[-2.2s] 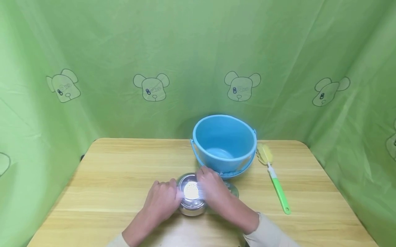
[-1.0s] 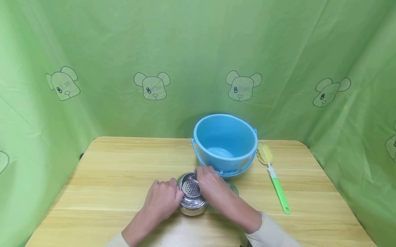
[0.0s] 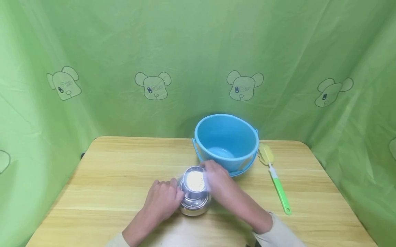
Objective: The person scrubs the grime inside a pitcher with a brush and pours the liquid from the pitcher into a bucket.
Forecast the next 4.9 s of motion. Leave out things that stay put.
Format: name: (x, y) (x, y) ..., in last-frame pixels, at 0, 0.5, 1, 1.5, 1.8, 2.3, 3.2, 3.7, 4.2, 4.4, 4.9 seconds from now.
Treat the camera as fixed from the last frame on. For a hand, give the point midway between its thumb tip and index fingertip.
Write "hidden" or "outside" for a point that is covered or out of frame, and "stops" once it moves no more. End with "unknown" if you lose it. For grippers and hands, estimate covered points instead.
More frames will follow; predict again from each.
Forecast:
round perforated steel strainer: (195, 180) (198, 177) (202, 179) (210, 182) (216, 183) (228, 187) (239, 190) (243, 192) (248, 195) (250, 197) (254, 199)
right hand: (213, 168) (215, 166) (221, 170) (228, 173) (234, 175) (245, 178) (256, 181) (259, 183) (264, 186) (267, 188) (270, 192)

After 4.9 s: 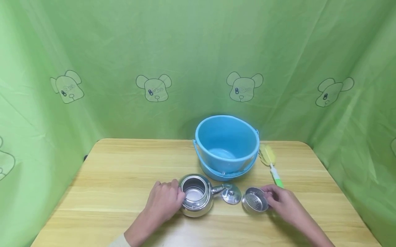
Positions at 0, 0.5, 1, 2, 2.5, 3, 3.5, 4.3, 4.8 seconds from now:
right hand: (271, 192) (272, 194) (273, 195) (273, 192) (279, 188) (286, 185) (289, 184) stops

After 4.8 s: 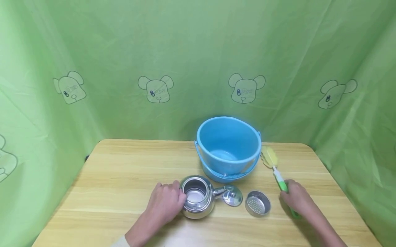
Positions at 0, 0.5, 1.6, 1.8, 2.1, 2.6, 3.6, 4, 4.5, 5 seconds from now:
yellow sponge brush with green handle: (280, 180) (280, 179) (284, 174) (284, 172) (288, 171) (290, 169) (289, 167) (284, 165) (275, 165) (265, 168)
right hand: (293, 184) (293, 183) (296, 178) (297, 177) (299, 176) (301, 175) (300, 173) (296, 172) (286, 171) (276, 173)

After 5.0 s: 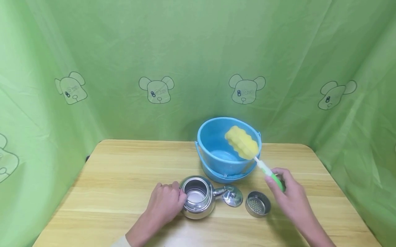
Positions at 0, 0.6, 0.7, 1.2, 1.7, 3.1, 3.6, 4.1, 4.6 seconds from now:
yellow sponge brush with green handle: (265, 169) (249, 175) (248, 174) (243, 178) (235, 183) (225, 182) (214, 178) (204, 177) (201, 177)
right hand: (276, 173) (262, 178) (260, 179) (255, 181) (249, 186) (244, 176) (227, 171) (216, 174) (211, 175)

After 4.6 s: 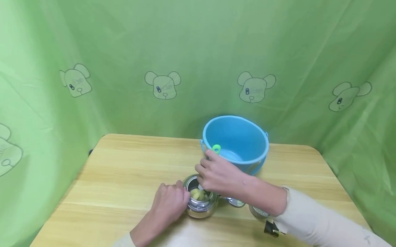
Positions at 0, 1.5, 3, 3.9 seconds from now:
yellow sponge brush with green handle: (206, 177) (200, 180) (194, 187) (194, 175)
right hand: (216, 174) (208, 178) (207, 187) (204, 182)

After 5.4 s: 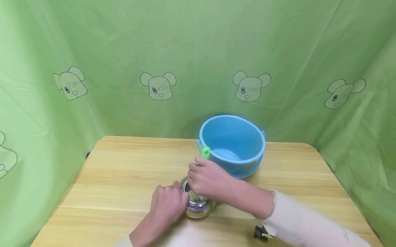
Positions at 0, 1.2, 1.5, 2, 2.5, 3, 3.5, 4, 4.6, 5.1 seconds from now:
yellow sponge brush with green handle: (200, 177) (203, 182) (202, 179) (201, 177) (202, 181) (203, 183) (206, 183) (209, 183) (214, 187) (218, 186)
right hand: (206, 178) (208, 181) (209, 182) (208, 181) (211, 181) (214, 188) (215, 188) (219, 187) (225, 189) (226, 185)

